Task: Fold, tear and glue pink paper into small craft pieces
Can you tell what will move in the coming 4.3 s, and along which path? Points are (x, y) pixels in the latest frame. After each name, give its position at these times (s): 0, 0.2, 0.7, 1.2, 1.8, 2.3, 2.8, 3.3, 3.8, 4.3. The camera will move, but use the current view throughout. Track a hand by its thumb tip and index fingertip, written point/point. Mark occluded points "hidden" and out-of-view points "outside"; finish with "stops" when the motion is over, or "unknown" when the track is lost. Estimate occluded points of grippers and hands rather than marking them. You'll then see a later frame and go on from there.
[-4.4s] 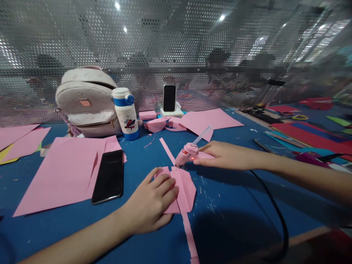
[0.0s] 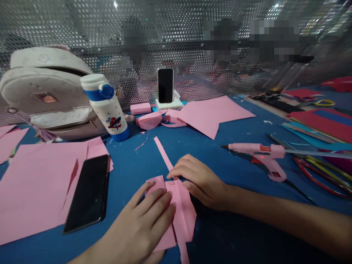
right hand: (182, 180)/(169, 181) (179, 174)/(171, 182) (178, 178)/(171, 185) (181, 179)/(171, 184) (181, 178)/(171, 184) (180, 177)/(172, 185) (179, 176)/(172, 182) (181, 179)/(169, 178) (187, 212)/(164, 182) (187, 220)/(163, 183)

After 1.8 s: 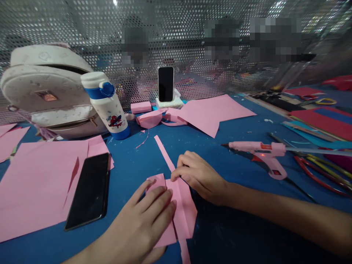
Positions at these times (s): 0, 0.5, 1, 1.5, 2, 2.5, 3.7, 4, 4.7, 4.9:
folded pink paper craft with strap: (174, 208) (174, 208) (174, 208) (174, 208) (174, 208) (174, 208) (167, 209) (167, 210) (143, 176) (143, 177)
left hand: (171, 239)/(177, 205) (171, 238)/(177, 204) (170, 239)/(177, 204) (170, 237)/(178, 203) (169, 238)/(178, 204) (168, 238)/(177, 205) (172, 261)/(159, 176) (161, 230)/(154, 171) (150, 190)/(124, 152) (149, 190)/(125, 152)
right hand: (182, 175)/(172, 182) (181, 175)/(173, 182) (179, 174)/(172, 180) (182, 177)/(170, 176) (188, 209)/(164, 180) (188, 216)/(164, 181) (185, 181)/(180, 182) (188, 182)/(186, 184) (184, 194)/(180, 195) (186, 207)/(183, 206)

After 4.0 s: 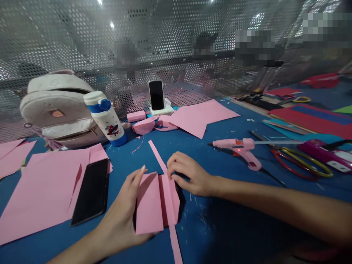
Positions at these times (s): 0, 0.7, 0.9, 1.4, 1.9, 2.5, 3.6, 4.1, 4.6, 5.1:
folded pink paper craft with strap: (157, 201) (137, 175) (137, 176) (142, 179) (149, 185) (156, 189) stops
left hand: (153, 219)/(144, 168) (142, 185)/(121, 155) (142, 185)/(121, 154) (145, 192)/(126, 157) (150, 200)/(133, 161) (149, 211)/(145, 165) stops
right hand: (172, 174)/(171, 177) (171, 186)/(169, 188) (173, 197)/(172, 197) (165, 189)/(164, 192) (166, 188)/(172, 190) (170, 187)/(170, 187) (172, 194)/(175, 190) (171, 197)/(172, 195) (170, 197)/(171, 195) (172, 202)/(172, 195)

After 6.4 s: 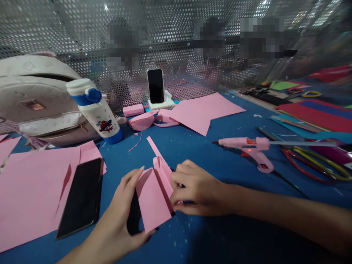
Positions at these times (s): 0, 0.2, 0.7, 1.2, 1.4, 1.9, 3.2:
left hand: (147, 219)/(143, 171) (148, 218)/(143, 170) (149, 217)/(146, 170) (148, 217)/(145, 171) (149, 216)/(145, 171) (146, 215)/(143, 170) (150, 231)/(174, 214)

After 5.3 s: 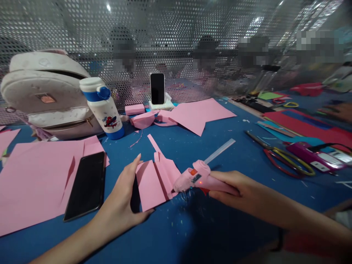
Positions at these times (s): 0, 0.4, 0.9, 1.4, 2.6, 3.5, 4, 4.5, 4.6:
pink hot glue gun: (199, 178) (196, 181) (198, 189) (200, 188) (197, 185) (200, 183) (217, 192) (227, 178) (239, 154)
folded pink paper craft with strap: (157, 182) (156, 181) (157, 181) (157, 182) (156, 181) (156, 182) (153, 179) stops
left hand: (148, 201)/(140, 155) (148, 202)/(140, 157) (148, 202)/(141, 157) (148, 202)/(141, 157) (148, 201)/(143, 157) (148, 201)/(142, 157) (150, 196)/(135, 152) stops
right hand: (206, 191)/(204, 191) (205, 195)/(195, 190) (209, 202)/(198, 191) (211, 203)/(196, 186) (210, 198)/(196, 186) (211, 197)/(196, 181) (222, 202)/(214, 190) (229, 195)/(222, 185) (236, 170)/(231, 171)

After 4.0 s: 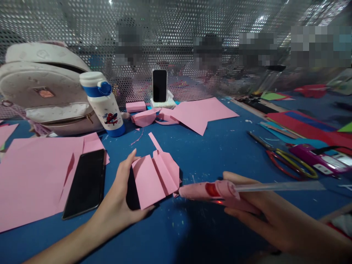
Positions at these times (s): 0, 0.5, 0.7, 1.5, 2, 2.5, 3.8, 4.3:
pink hot glue gun: (221, 194) (232, 180) (244, 155) (255, 149) stops
folded pink paper craft with strap: (155, 178) (152, 178) (152, 178) (153, 177) (152, 178) (147, 171) (149, 174) (150, 175)
left hand: (151, 196)/(137, 150) (149, 196)/(135, 151) (149, 196)/(134, 151) (149, 195)/(135, 151) (149, 195)/(136, 151) (147, 188)/(128, 148) (143, 192)/(130, 151) (145, 193)/(130, 150)
right hand: (226, 204)/(217, 191) (233, 197)/(225, 187) (240, 172)/(234, 172) (260, 162)/(258, 162) (194, 192)/(185, 189) (171, 189)/(173, 185) (171, 182)/(170, 183) (170, 182)/(174, 182)

